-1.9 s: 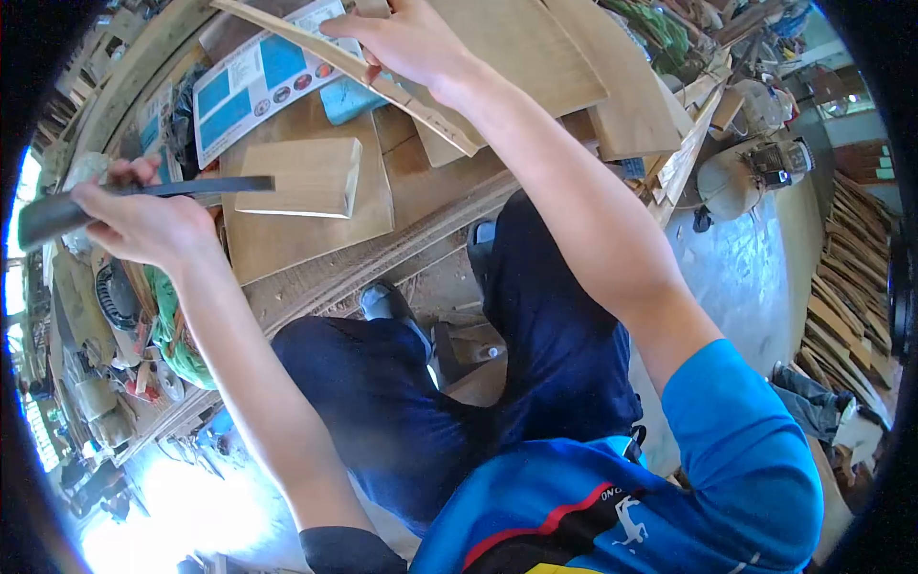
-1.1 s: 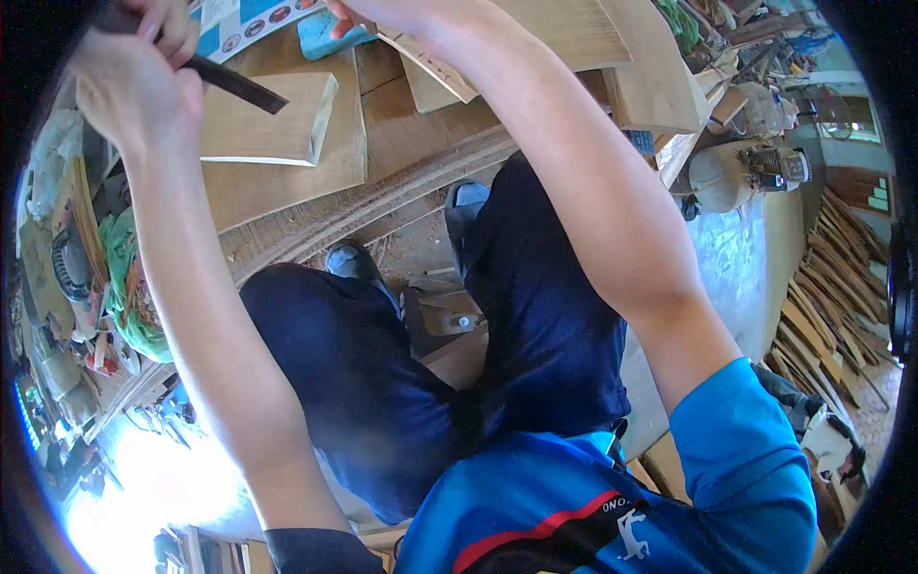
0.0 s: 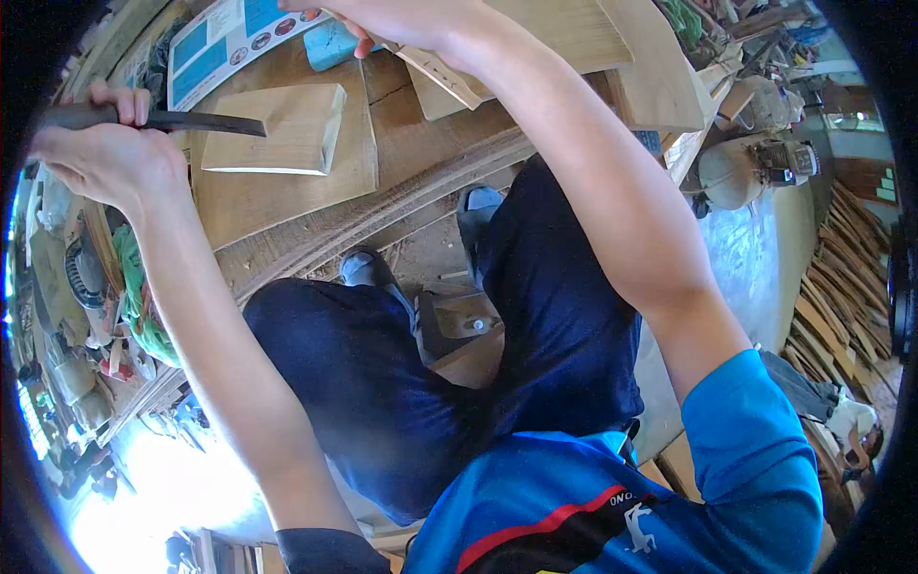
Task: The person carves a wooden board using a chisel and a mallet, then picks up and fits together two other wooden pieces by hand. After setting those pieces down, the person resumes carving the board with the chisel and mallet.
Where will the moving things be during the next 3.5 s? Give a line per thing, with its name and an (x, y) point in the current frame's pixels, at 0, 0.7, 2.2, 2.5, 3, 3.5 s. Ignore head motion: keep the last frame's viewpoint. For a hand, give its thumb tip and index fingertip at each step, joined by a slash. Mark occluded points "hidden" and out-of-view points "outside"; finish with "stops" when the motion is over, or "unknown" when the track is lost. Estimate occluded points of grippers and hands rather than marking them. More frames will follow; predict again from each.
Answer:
right hand: outside (283, 22)/(314, 15) unknown

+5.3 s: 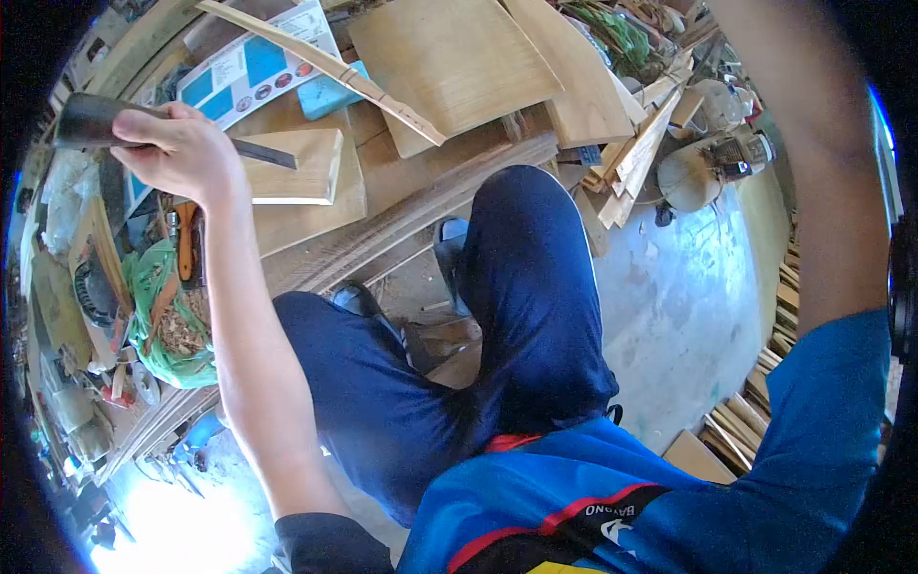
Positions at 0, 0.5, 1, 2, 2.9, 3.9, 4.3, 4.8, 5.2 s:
chisel with dark wooden handle: (165, 129) (163, 132) (160, 135) (193, 137) (197, 132) (156, 201) (158, 218) (164, 213) (168, 206)
thick curved wooden block (mallet): hidden hidden hidden (290, 55) (280, 74) (258, 136) (257, 126) stops
small rectangular wooden board: (291, 166) (291, 166) (291, 166) (291, 166) (291, 166) (260, 194) stops

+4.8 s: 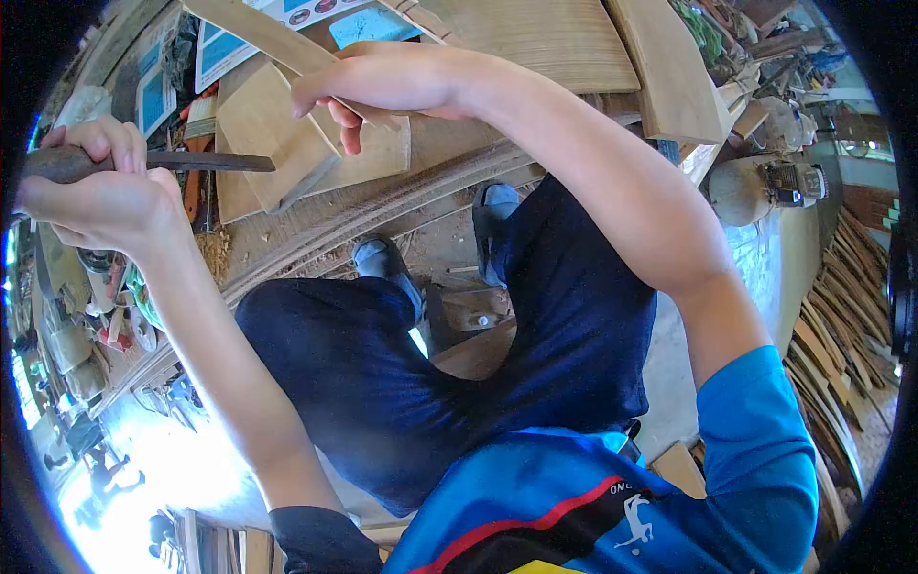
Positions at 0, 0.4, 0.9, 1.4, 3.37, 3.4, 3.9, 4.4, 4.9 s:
chisel with dark wooden handle: (141, 161) (146, 151) (154, 142) (153, 139) (106, 116) (107, 116) (109, 118) (104, 116) (106, 183)
thick curved wooden block (mallet): (280, 43) (280, 41) (282, 48) (285, 41) hidden hidden hidden hidden outside

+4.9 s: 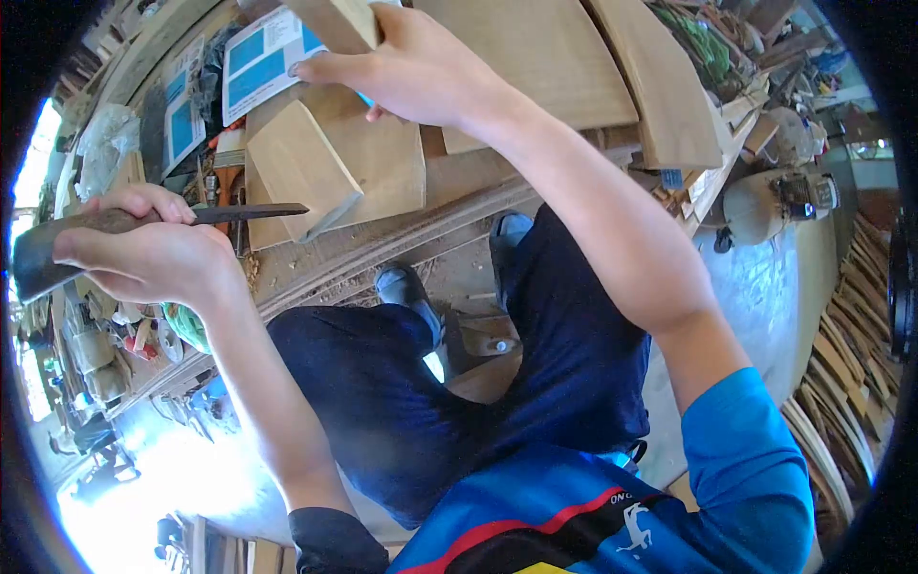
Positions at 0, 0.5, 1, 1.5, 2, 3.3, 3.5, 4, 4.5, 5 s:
chisel with dark wooden handle: (155, 220) (180, 210) (190, 205) (200, 205) (192, 203) (131, 196) (127, 203) (139, 196) (131, 200) (145, 222)
thick curved wooden block (mallet): (333, 20) (321, 30) (306, 18) (303, 21) (292, 16) hidden hidden hidden hidden (364, 2)
left hand: (53, 260)/(120, 199) (66, 243)/(132, 191) (68, 246)/(137, 190) (64, 246)/(144, 203) (61, 238)/(132, 192) (84, 181)/(129, 164) (91, 164)/(114, 158) (115, 144)/(112, 157) (105, 163)/(99, 170) (58, 269)/(95, 212)
right hand: (308, 86)/(346, 54) (315, 91)/(360, 62) (326, 101)/(364, 83) (320, 110)/(363, 93) (326, 112)/(361, 77) unknown

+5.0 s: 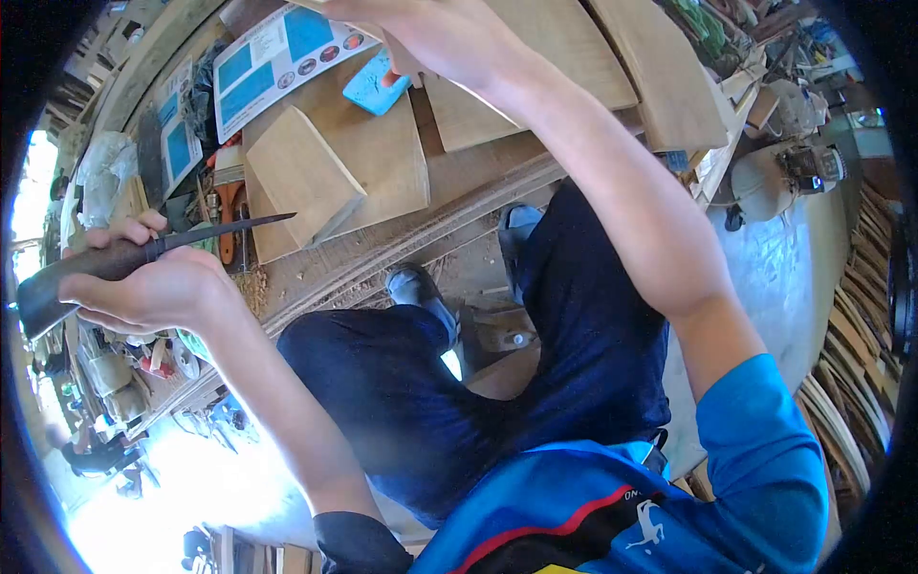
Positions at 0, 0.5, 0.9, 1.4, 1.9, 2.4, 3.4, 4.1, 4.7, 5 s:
chisel with dark wooden handle: (143, 251) (183, 216) (197, 197) (209, 196) (207, 178) (196, 172) (206, 172) (214, 174) (201, 181) (199, 207)
left hand: (63, 307)/(94, 246) (82, 218)/(125, 198) (95, 184)/(125, 199) (117, 164)/(137, 176) (121, 157)/(122, 160) (101, 188)/(124, 154) (110, 174)/(133, 133) (132, 148)/(129, 146) (122, 136)/(116, 166) (96, 137)/(115, 147)
right hand: (341, 6)/(349, 3) (333, 40)/(347, 27) (325, 58)/(336, 46) (332, 55)/(339, 59) (324, 62)/(330, 66) (316, 66)/(336, 78) (325, 65)/(335, 73) (321, 64)/(340, 64) (315, 66)/(331, 56) (318, 65)/(328, 61)

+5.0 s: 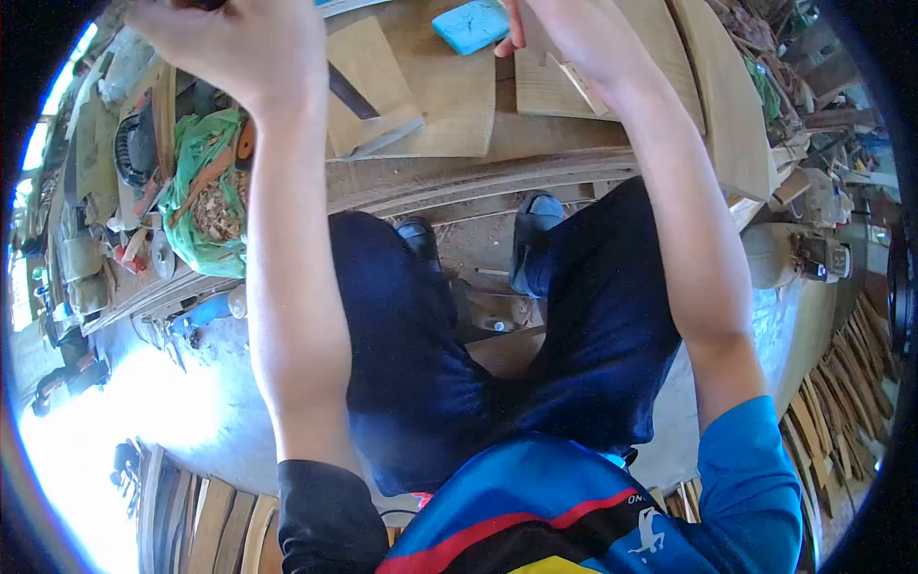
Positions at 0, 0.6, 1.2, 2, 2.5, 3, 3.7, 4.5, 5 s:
chisel with dark wooden handle: (287, 36) (273, 42) (252, 29) (226, 24) (293, 21) (293, 20) (317, 38) (300, 27) (301, 47)
thick curved wooden block (mallet): hidden (867, 214) (857, 158) (806, 136) outside outside (624, 1) outside outside
right hand: outside outside (708, 10)/(670, 1) unknown

